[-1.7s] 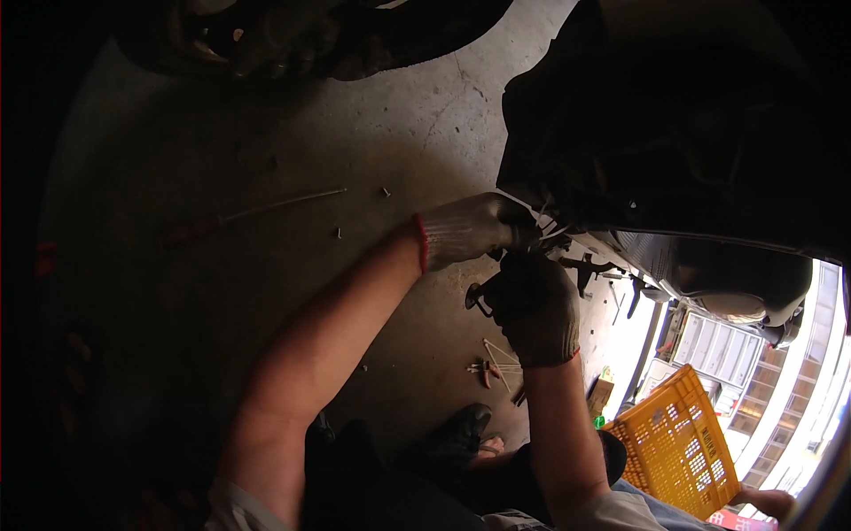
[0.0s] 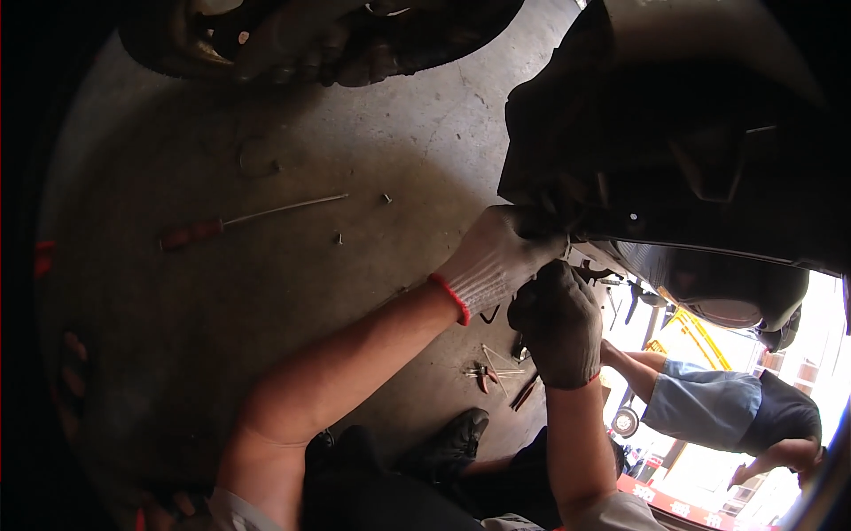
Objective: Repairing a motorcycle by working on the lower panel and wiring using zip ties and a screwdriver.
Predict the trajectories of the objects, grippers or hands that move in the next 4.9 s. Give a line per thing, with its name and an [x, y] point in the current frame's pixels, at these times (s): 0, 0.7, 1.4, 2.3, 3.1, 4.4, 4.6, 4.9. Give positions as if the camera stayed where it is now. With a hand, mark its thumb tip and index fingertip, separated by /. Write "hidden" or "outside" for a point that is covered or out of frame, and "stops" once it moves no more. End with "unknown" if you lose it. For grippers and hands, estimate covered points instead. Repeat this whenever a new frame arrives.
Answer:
white zip tie: [568, 247] [575, 240] [565, 227] [578, 236] [588, 240] [609, 244] stops
left hand: [567, 241]/[560, 239] [551, 239]/[562, 240] [563, 238]/[565, 218] [558, 225]/[558, 216] [558, 226]/[570, 211] [490, 238]/[490, 229] [482, 238]/[481, 230] [480, 251]/[476, 243]
right hand: [530, 294]/[534, 295] [559, 276]/[557, 263] [584, 264]/[560, 253] [577, 260]/[562, 251] [562, 273]/[547, 260] [584, 250]/[585, 241] [617, 261]/[610, 248] [631, 271]/[627, 254]

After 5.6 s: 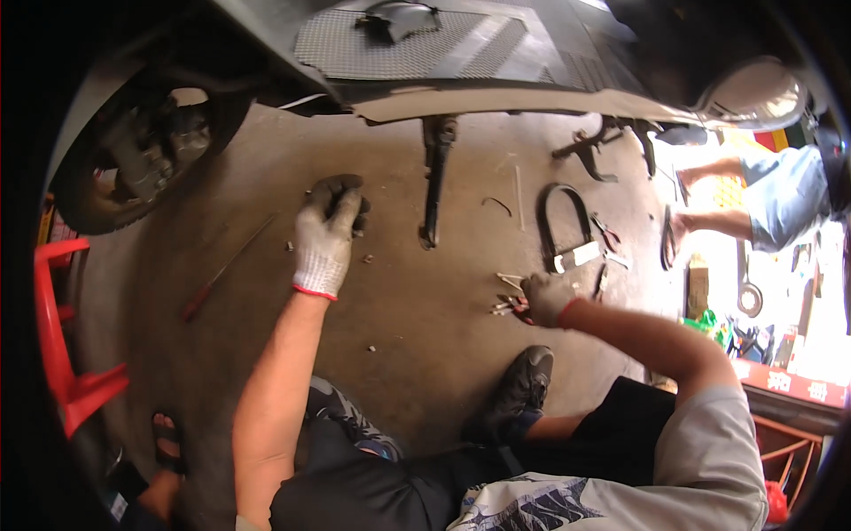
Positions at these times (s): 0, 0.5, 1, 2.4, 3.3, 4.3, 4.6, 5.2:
red-handled cutting pliers: [516, 307] [516, 303] [533, 269] [371, 140] [354, 151] [365, 154] [368, 150] [472, 294]
white zip tie: [300, 102] hidden hidden [322, 138] [332, 141] [315, 136] [320, 136] [403, 294]
left hand: [354, 192]/[358, 184] [327, 159]/[328, 146] [356, 107]/[347, 95] [348, 144]/[344, 131] [341, 136]/[338, 127] [342, 137]/[338, 118] [342, 138]/[340, 120] [409, 313]/[406, 303]
right hand: [523, 305]/[530, 290] [517, 309]/[519, 288] [531, 270]/[532, 267] [375, 162]/[382, 162] [367, 153]/[378, 166] [364, 153]/[375, 161] [363, 152]/[381, 166] [481, 304]/[488, 296]

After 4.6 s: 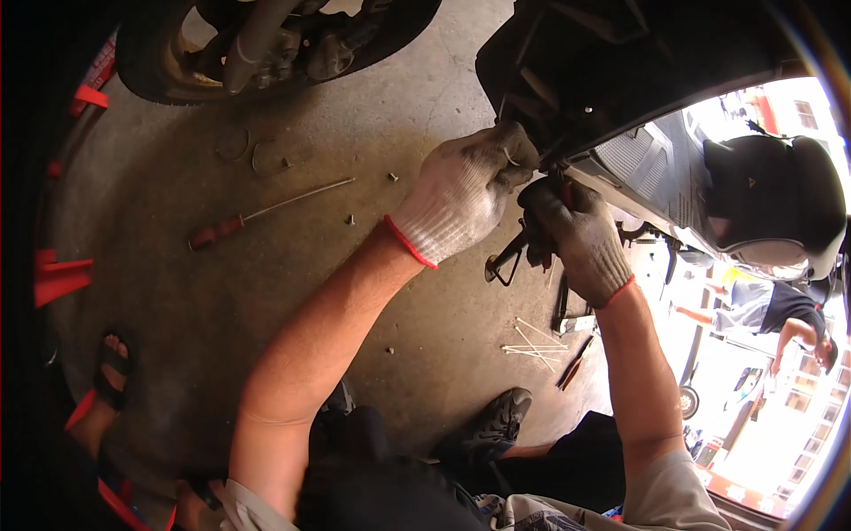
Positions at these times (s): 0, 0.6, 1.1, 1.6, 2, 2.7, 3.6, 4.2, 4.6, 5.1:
red-handled cutting pliers: [558, 204] [505, 330] [488, 352] [477, 348] stops
white zip tie: [512, 159] [450, 311] [436, 376] stops
small metal fastener clip: hidden [422, 264] [424, 268] [425, 271] [427, 272] [482, 283] [487, 254] [476, 262] [472, 254] [548, 177]
left hand: [516, 169]/[527, 154] [451, 331]/[447, 320] [423, 279]/[415, 269] [422, 279]/[420, 270] [421, 280]/[423, 266] [470, 293]/[472, 269] [487, 253]/[483, 235] [473, 251]/[472, 246] [471, 240]/[472, 237] [494, 176]/[494, 182]
right hand: [530, 193]/[527, 208] [507, 341]/[511, 336] [493, 366]/[491, 352] [486, 330]/[482, 314] [473, 307]/[468, 294] [481, 287]/[481, 279] [508, 248]/[499, 245] [494, 259]/[486, 252] [486, 256]/[481, 248] [555, 224]/[555, 197]

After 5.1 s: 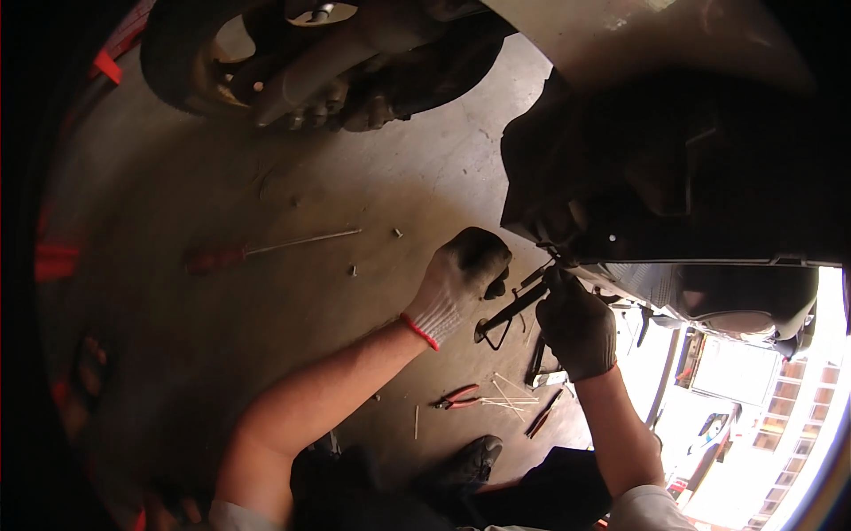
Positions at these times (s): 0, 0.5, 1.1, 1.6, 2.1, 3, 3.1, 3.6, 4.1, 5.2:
left hand: [503, 255]/[500, 258] [522, 263]/[530, 249] [523, 248]/[524, 237] [525, 247]/[528, 232] [536, 249]/[541, 243] [530, 251]/[535, 246] [528, 251]/[535, 246] [508, 237]/[505, 216] [476, 206]/[475, 199] [486, 214]/[482, 202]
right hand: [548, 301]/[551, 276] [544, 285]/[546, 279] [538, 274]/[550, 261] [531, 267]/[545, 251] [528, 267]/[540, 249] [547, 259]/[544, 246] [545, 261]/[542, 247] [554, 253]/[546, 236] [534, 239]/[533, 217] [539, 242]/[540, 223]

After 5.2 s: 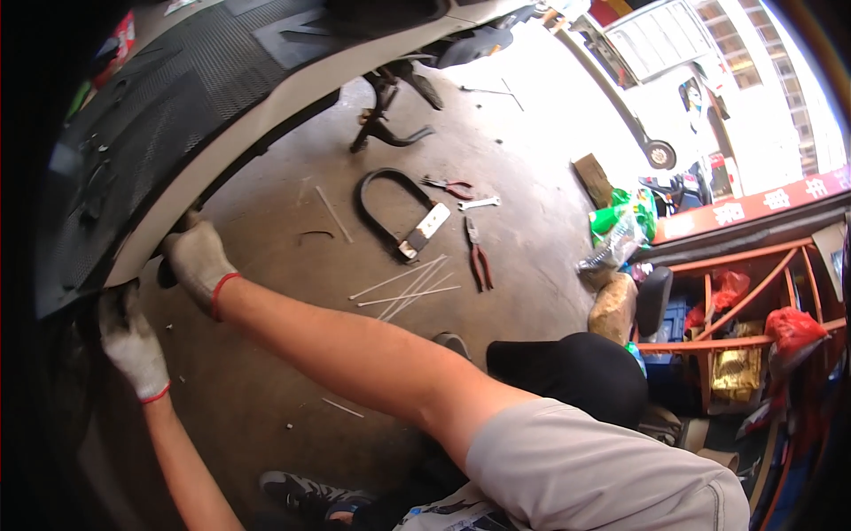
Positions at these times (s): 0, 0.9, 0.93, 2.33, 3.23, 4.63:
left hand: [126, 291]/[126, 283] [144, 269]/[136, 269] [145, 269]/[137, 268] [145, 268]/[145, 263] [138, 263]/[141, 254] [145, 264]/[146, 257]
right hand: [165, 237]/[156, 224] [183, 254]/[176, 234] [180, 252]/[173, 233] [175, 243]/[175, 231] [179, 233]/[175, 223] [201, 245]/[191, 225]

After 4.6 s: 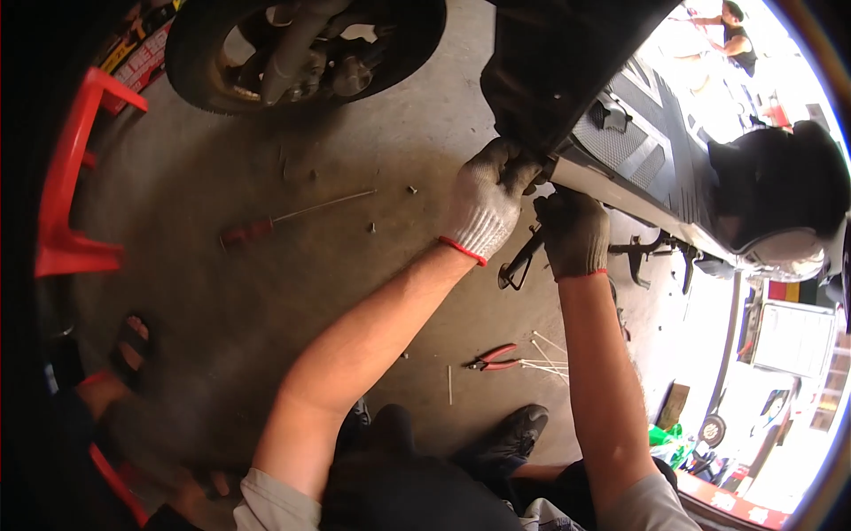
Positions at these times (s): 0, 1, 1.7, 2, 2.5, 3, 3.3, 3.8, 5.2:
left hand: [530, 167]/[531, 163] [531, 155]/[535, 151] [531, 154]/[537, 153] [530, 159]/[537, 159] [522, 159]/[529, 159] [515, 158]/[513, 153] [524, 163]/[522, 156] [524, 160]/[520, 153] [519, 164]/[511, 156]
right hand: [541, 204]/[550, 185] [555, 193]/[561, 178] [553, 192]/[554, 174] [553, 184]/[549, 174] [545, 192]/[548, 167] [538, 194]/[545, 171] [537, 194]/[545, 171] [561, 176]/[556, 164] [560, 179]/[552, 166]

